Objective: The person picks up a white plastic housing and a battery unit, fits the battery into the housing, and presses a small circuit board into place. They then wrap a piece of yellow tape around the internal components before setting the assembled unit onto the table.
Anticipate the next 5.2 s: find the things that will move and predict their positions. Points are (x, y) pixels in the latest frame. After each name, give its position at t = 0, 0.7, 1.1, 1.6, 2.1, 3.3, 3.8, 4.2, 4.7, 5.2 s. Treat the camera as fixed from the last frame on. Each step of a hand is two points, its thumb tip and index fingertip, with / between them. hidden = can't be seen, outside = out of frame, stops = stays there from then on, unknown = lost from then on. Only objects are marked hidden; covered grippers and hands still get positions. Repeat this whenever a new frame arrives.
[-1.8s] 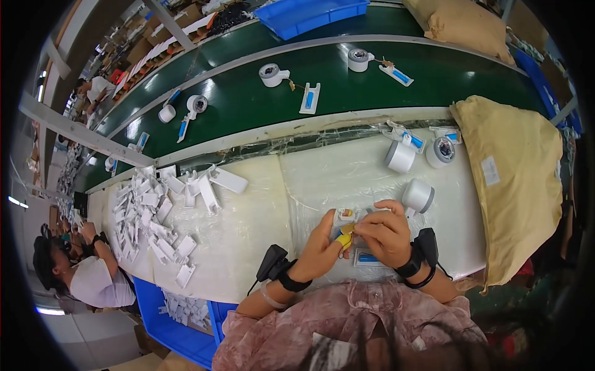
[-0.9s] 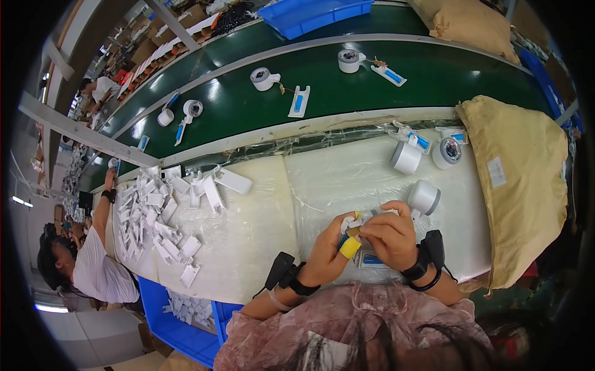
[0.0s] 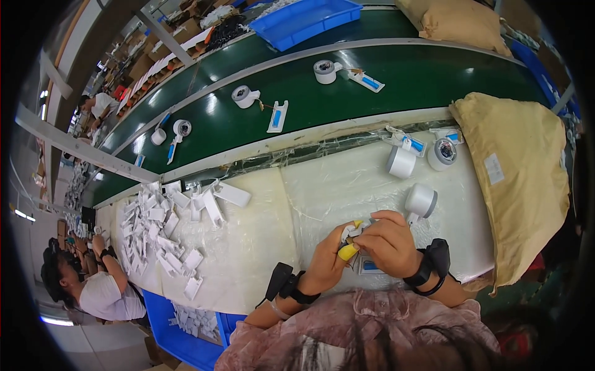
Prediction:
white battery housing wired to round head: (353, 235) (351, 234) (353, 236) (273, 121) (192, 113) stops
white battery housing wired to round head: (277, 116) (277, 116) (277, 116) (277, 116) (243, 110) (351, 244) (341, 224) (355, 222) (356, 225) (357, 228)
left hand: (355, 244)/(356, 224) (353, 251)/(356, 228) (342, 237)/(349, 228) (259, 118)/(261, 113) (256, 117)/(247, 116) (327, 253)/(336, 230) (336, 229)/(336, 197) (350, 225)/(357, 206) (349, 236)/(358, 213) (352, 246)/(359, 218)
right hand: (363, 244)/(362, 240) (363, 246)/(361, 245) (355, 242)/(354, 239) (362, 235)/(361, 233) (361, 234)/(361, 232) (360, 245)/(357, 240) (365, 244)/(364, 236) (378, 225)/(382, 222) (373, 231)/(374, 228) (373, 233)/(374, 230)

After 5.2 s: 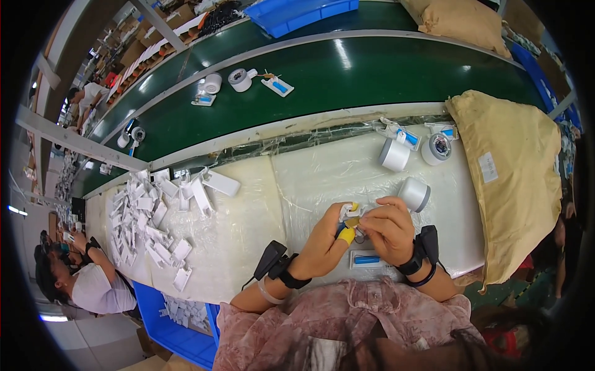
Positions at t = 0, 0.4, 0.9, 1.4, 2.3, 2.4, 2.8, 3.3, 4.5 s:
white battery housing wired to round head: (350, 223) (350, 223) (350, 225) (352, 226) (305, 77) stops
white battery housing wired to round head: (277, 85) (277, 85) (277, 85) (277, 85) (245, 92) (235, 94) (233, 91) (282, 163) (347, 238)
left hand: (343, 238)/(351, 210) (344, 240)/(351, 209) (353, 235)/(355, 211) (347, 231)/(353, 212) (248, 93)/(232, 94) (246, 93)/(230, 97) (246, 99)/(233, 95) (280, 168)/(282, 152) (345, 255)/(347, 215)
right hand: (364, 226)/(366, 223) (365, 226)/(365, 224) (365, 227)/(365, 226) (364, 227)/(363, 227) (364, 230)/(364, 228) (363, 229)/(363, 228) (363, 227)/(363, 222) (358, 224)/(358, 218) (391, 197)/(384, 203)

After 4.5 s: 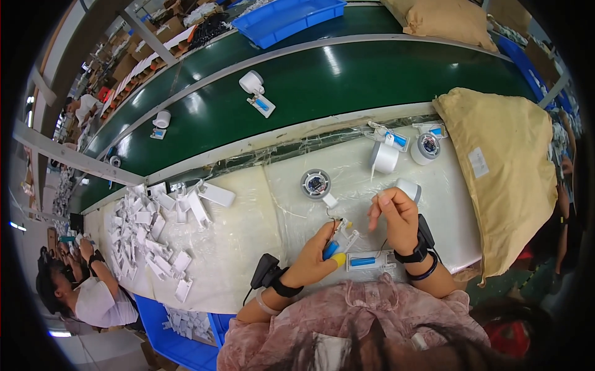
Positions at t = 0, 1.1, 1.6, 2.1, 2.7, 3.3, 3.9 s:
white battery housing wired to round head: (338, 239) (336, 236) (345, 244) (336, 258) (339, 272) (319, 228) (321, 227)
left hand: (341, 258)/(341, 219) (319, 247)/(315, 214) (329, 256)/(332, 221) (327, 284)/(346, 246) (308, 292)/(325, 269) (308, 239)/(303, 211) (319, 240)/(322, 213)
right hand: (383, 198)/(376, 205) (489, 303)/(490, 306) (510, 287)/(493, 291) (349, 240)/(334, 233) (335, 258)/(333, 248) (337, 247)/(335, 240) (347, 239)/(340, 234)

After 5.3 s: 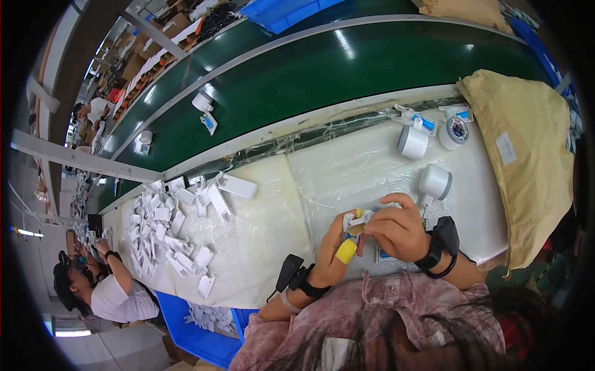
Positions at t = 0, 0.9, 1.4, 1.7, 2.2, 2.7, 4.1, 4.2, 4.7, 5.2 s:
white battery housing wired to round head: (355, 228) (353, 228) (357, 224) (308, 158) (208, 138) stops
white battery housing wired to round head: (388, 254) (388, 254) (388, 254) (388, 254) (393, 249) (384, 232) (358, 214) (358, 213) (359, 214) (365, 215)
left hand: (352, 238)/(357, 210) (357, 232)/(358, 212) (335, 215)/(348, 210) (267, 140)/(291, 149) (394, 247)/(401, 219) (376, 242)/(379, 221) (359, 220)/(359, 201) (359, 220)/(360, 200) (357, 221)/(360, 196) (362, 226)/(367, 202)
right hand: (372, 231)/(371, 228) (372, 233)/(370, 229) (368, 227)/(370, 221) (401, 189)/(401, 184) (425, 166)/(427, 158) (389, 214)/(387, 196) (386, 217)/(388, 213) (387, 209)/(392, 208) (383, 217)/(381, 212) (384, 220)/(383, 216)

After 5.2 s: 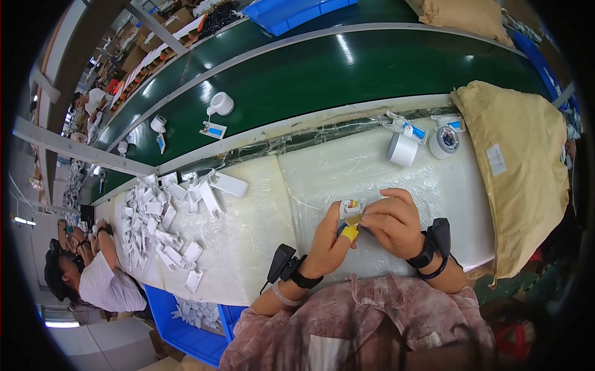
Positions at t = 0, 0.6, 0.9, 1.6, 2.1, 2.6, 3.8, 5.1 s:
white battery housing wired to round head: (350, 218) (351, 221) (352, 223) (352, 223) (320, 167) (219, 103) stops
white battery housing wired to round head: (409, 131) (409, 131) (409, 131) (409, 131) (409, 131) (409, 131) (367, 197) (350, 221)
left hand: (348, 229)/(353, 205) (349, 232)/(355, 208) (352, 236)/(355, 209) (351, 228)/(355, 208) (295, 142)/(308, 145) (375, 151)/(366, 123) (367, 246)/(360, 203) (343, 216)/(360, 209)
right hand: (370, 223)/(368, 220) (367, 225)/(367, 222) (367, 225)/(368, 223) (365, 226)/(367, 224) (368, 218)/(370, 212) (364, 219)/(367, 215) (367, 208)/(366, 210) (377, 250)/(371, 246)

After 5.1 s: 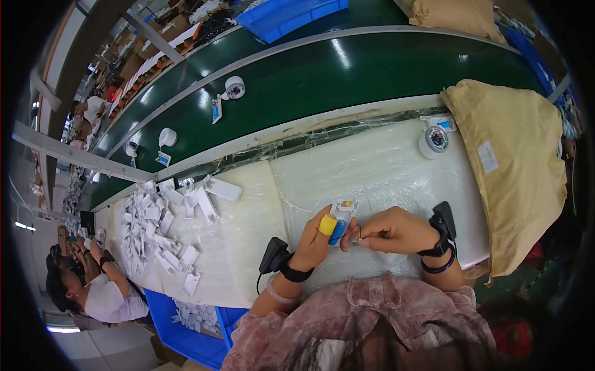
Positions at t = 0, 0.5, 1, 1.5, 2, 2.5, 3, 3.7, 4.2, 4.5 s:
left hand: (333, 217)/(350, 210) (331, 214)/(344, 202) (335, 215)/(342, 204) (332, 218)/(341, 204) (340, 227)/(348, 206) (346, 229)/(350, 209) (346, 232)/(347, 209) (345, 232)/(348, 211) (346, 227)/(350, 208) (344, 225)/(349, 209)
right hand: (368, 250)/(362, 246) (368, 214)/(367, 201) (366, 222)/(360, 213) (365, 215)/(362, 209) (363, 221)/(360, 217) (361, 222)/(358, 220) stops

